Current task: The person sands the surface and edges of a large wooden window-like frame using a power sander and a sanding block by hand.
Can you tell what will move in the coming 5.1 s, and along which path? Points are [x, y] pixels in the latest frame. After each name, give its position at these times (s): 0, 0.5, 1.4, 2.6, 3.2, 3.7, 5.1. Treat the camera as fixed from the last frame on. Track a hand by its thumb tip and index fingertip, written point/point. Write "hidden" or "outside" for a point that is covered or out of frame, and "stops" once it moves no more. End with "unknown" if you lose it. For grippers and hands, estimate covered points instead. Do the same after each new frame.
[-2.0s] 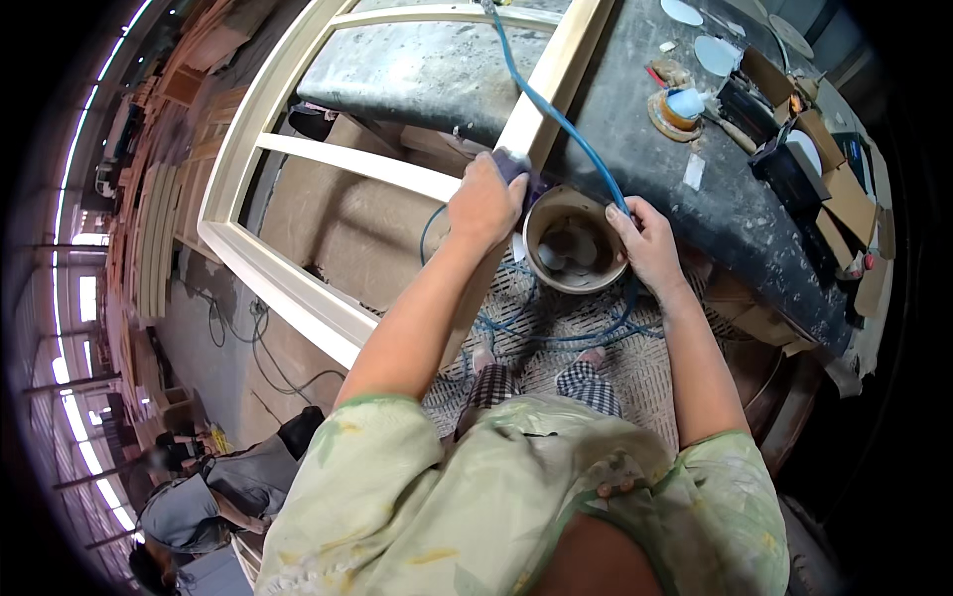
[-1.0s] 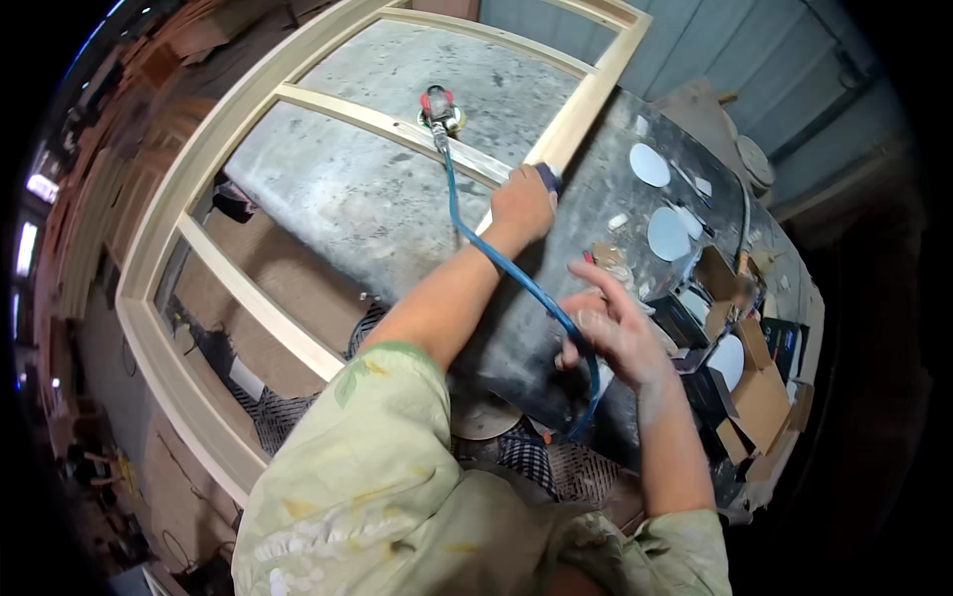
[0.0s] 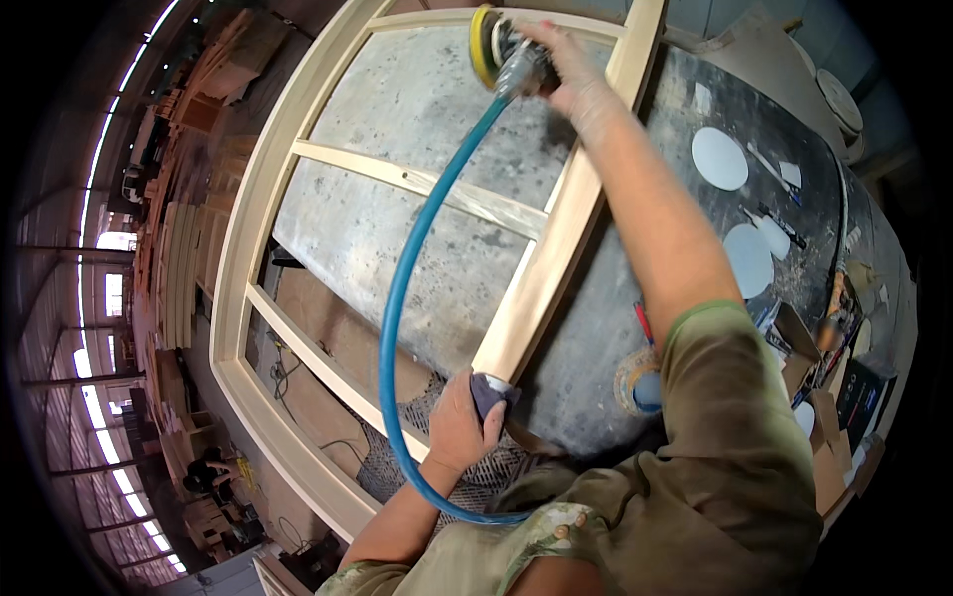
red and yellow pneumatic sander: [511, 55] [594, 231] [526, 383] [452, 511] [730, 439] [703, 434] [703, 434]
purple sanding pad: [491, 395] [498, 382] [370, 518] [378, 537] [436, 481] [463, 434] [591, 132]
blue air hose: [393, 305] [422, 438] [449, 554] [511, 591] [612, 524] [688, 489] hidden
left hand: [498, 405]/[470, 370] [505, 391]/[476, 356] [364, 518]/[348, 499] [373, 538]/[355, 521] [441, 487]/[412, 467] [465, 435]/[438, 415] [602, 121]/[569, 112]
right hand: [517, 30]/[528, 26] [592, 248]/[628, 204] [529, 400]/[544, 366] [473, 525]/[444, 519] [732, 451]/[756, 422] [606, 429]/[613, 407] [586, 437]/[581, 426]

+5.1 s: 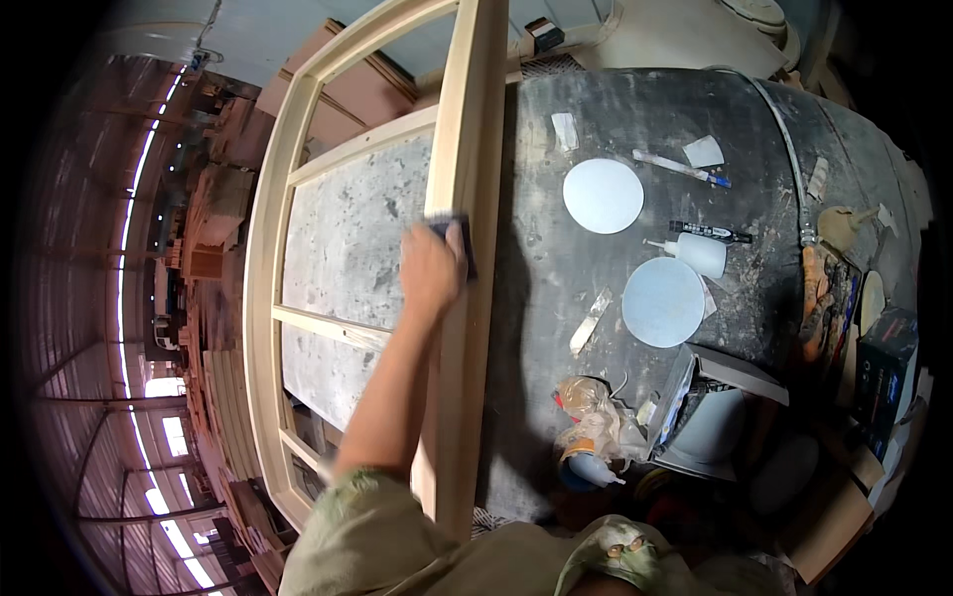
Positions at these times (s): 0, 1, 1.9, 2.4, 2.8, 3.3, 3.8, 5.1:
purple sanding pad: [451, 241] [452, 415] [435, 591] outside outside outside outside [412, 570]
left hand: [454, 227]/[426, 233] [450, 415]/[428, 399] [445, 585]/[419, 578] outside outside outside/[410, 591] outside [404, 571]/[398, 571]
right hand: [565, 505]/[559, 496] [570, 497]/[565, 483] [568, 477]/[553, 467] [420, 542]/[430, 529] [419, 538]/[428, 521] [413, 535]/[419, 517] [415, 529]/[424, 510] [439, 535]/[447, 529]

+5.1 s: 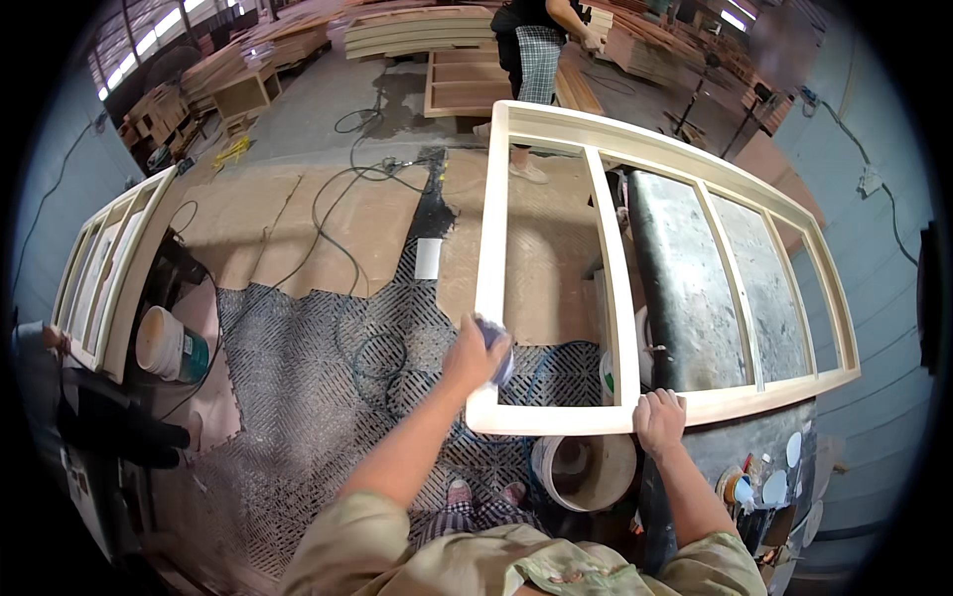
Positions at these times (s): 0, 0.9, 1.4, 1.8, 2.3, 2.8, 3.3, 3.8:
purple sanding pad: [496, 349] [509, 237] [467, 456] [525, 428] [539, 415] [577, 418] [644, 403] [689, 415]
left hand: [500, 341]/[460, 318] [519, 245]/[487, 227] [497, 428]/[513, 437] [538, 398]/[546, 384] [535, 404]/[536, 392] [580, 413]/[612, 384] [654, 399]/[672, 374] [649, 410]/[669, 382]
right hand: [638, 402]/[641, 408] [651, 421]/[653, 419] [476, 456]/[503, 434] [512, 431]/[521, 428] [535, 422]/[547, 415] [573, 419]/[583, 414] [637, 409]/[641, 406] [685, 413]/[682, 412]

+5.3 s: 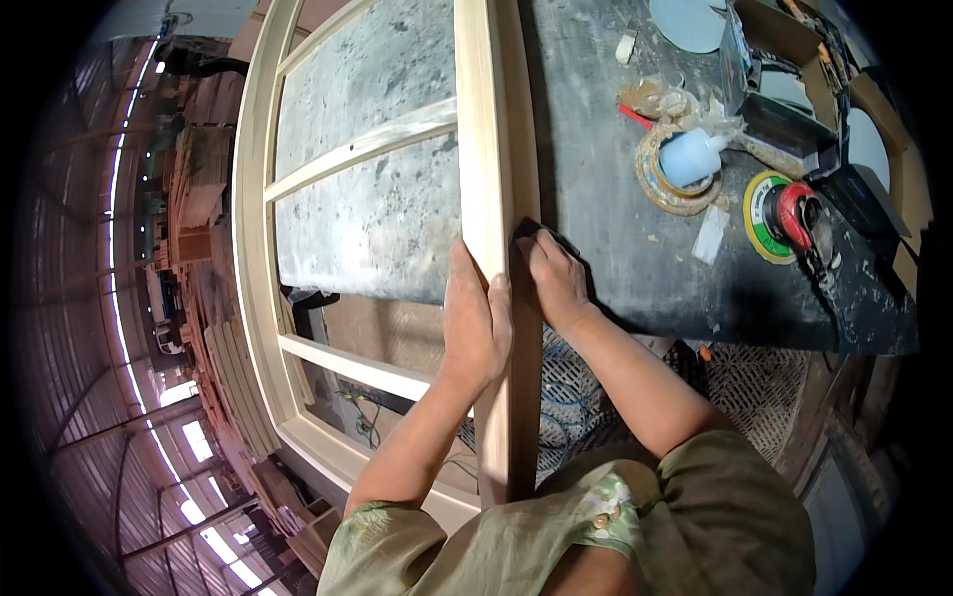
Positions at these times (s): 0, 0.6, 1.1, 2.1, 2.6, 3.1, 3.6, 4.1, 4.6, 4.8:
purple sanding pad: [526, 237] [540, 70] [529, 44] outside [538, 49] [543, 61] [543, 72] [538, 139] [495, 170] [496, 61]
left hand: [498, 284]/[458, 245] [512, 209]/[469, 174] [511, 167]/[468, 138] [525, 195]/[476, 160] [524, 161]/[476, 128] [518, 138]/[477, 111] [508, 132]/[479, 108] [504, 132]/[476, 113] [478, 198]/[473, 170] [484, 203]/[487, 184]
right hand: [534, 234]/[528, 227] [546, 88]/[541, 93] [537, 53]/[537, 53] outside [542, 43]/[544, 43] [548, 79]/[544, 71] [551, 89]/[549, 87] [554, 146]/[550, 138] [512, 193]/[512, 182] [504, 90]/[499, 69]

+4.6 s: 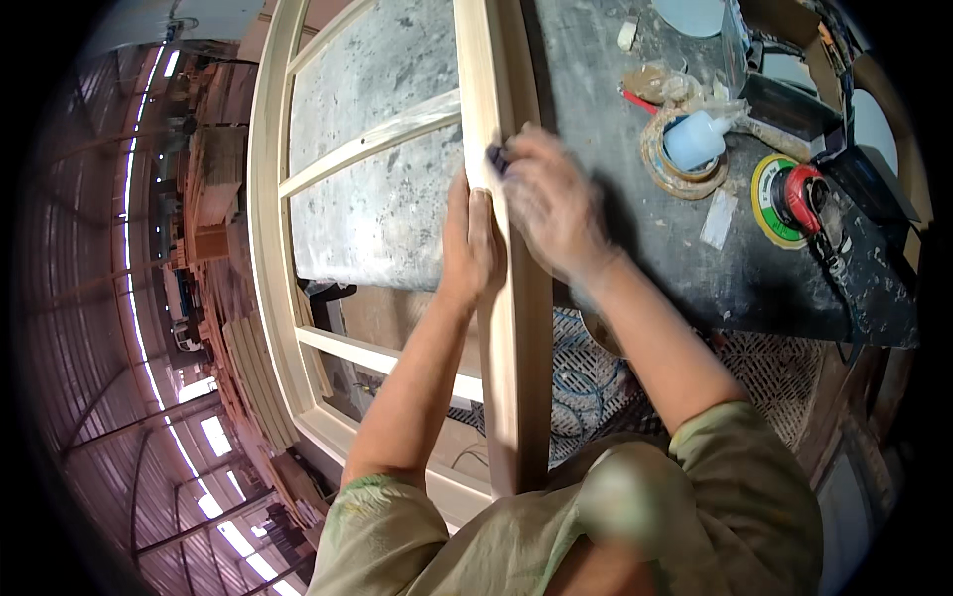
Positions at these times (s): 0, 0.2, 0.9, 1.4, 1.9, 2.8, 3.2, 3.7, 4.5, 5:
purple sanding pad: [502, 158] [498, 49] [484, 137] [519, 117] outside [521, 254] [523, 430] [533, 445] [540, 435] [535, 471]
left hand: [486, 187]/[481, 158] [492, 191]/[495, 172] [475, 221]/[463, 200] [513, 145]/[462, 114] outside [527, 276]/[486, 239] [533, 430]/[490, 409] [520, 431]/[478, 408] [529, 443]/[495, 419] [552, 474]/[493, 453]
right hand: [519, 181]/[519, 169] [508, 77]/[502, 57] [469, 145]/[467, 114] [557, 184]/[537, 150] [647, 256]/[646, 244] [664, 220]/[660, 211] [642, 226]/[650, 196] [636, 240]/[640, 204] [677, 283]/[671, 250] [804, 200]/[817, 132]

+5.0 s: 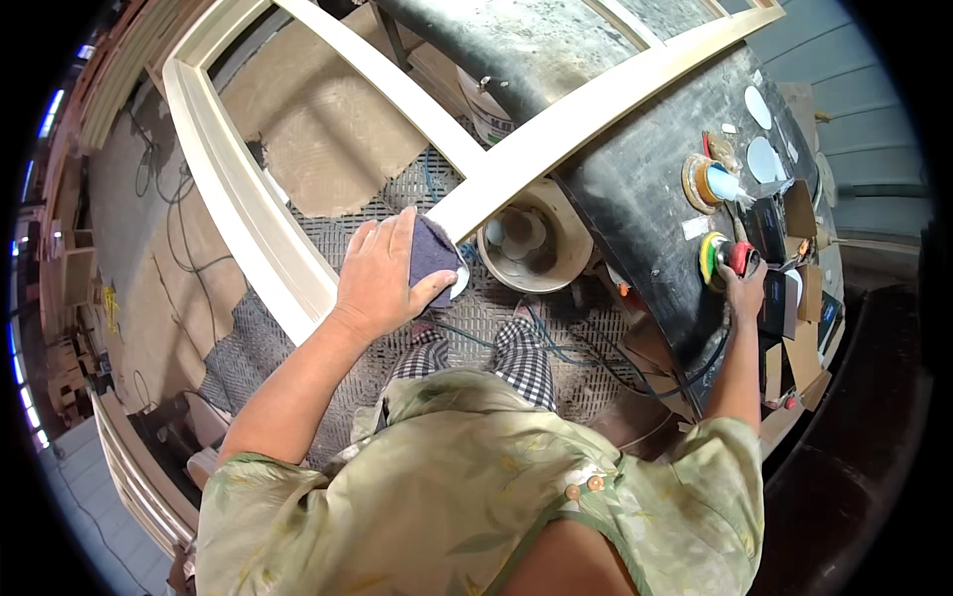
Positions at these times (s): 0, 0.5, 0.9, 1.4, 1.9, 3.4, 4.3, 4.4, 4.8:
red and yellow pneumatic sander: [728, 259] [545, 123] [596, 101] [586, 98] [576, 90] [370, 294] [345, 327] [382, 286] [629, 256]
purple sanding pad: [435, 261] [450, 255] [456, 250] [456, 250] [449, 240] [225, 287] [248, 312] [284, 314] [478, 228]
blue air hose: [692, 378] [647, 288] [648, 282] [647, 280] [647, 280] hidden hidden hidden [664, 388]
left hand: [449, 277]/[408, 208] [457, 275]/[421, 209] [460, 272]/[426, 210] [458, 272]/[424, 209] [442, 256]/[407, 201] [201, 288]/[210, 270] [240, 308]/[231, 284] [287, 315]/[257, 282] [487, 230]/[457, 190]
right hand: [724, 266]/[758, 250] [567, 128]/[566, 61] [591, 114]/[607, 58] [583, 112]/[591, 60] [566, 103]/[582, 52] [393, 312]/[362, 285] [371, 344]/[326, 328] [408, 313]/[366, 281] [633, 287]/[655, 229]

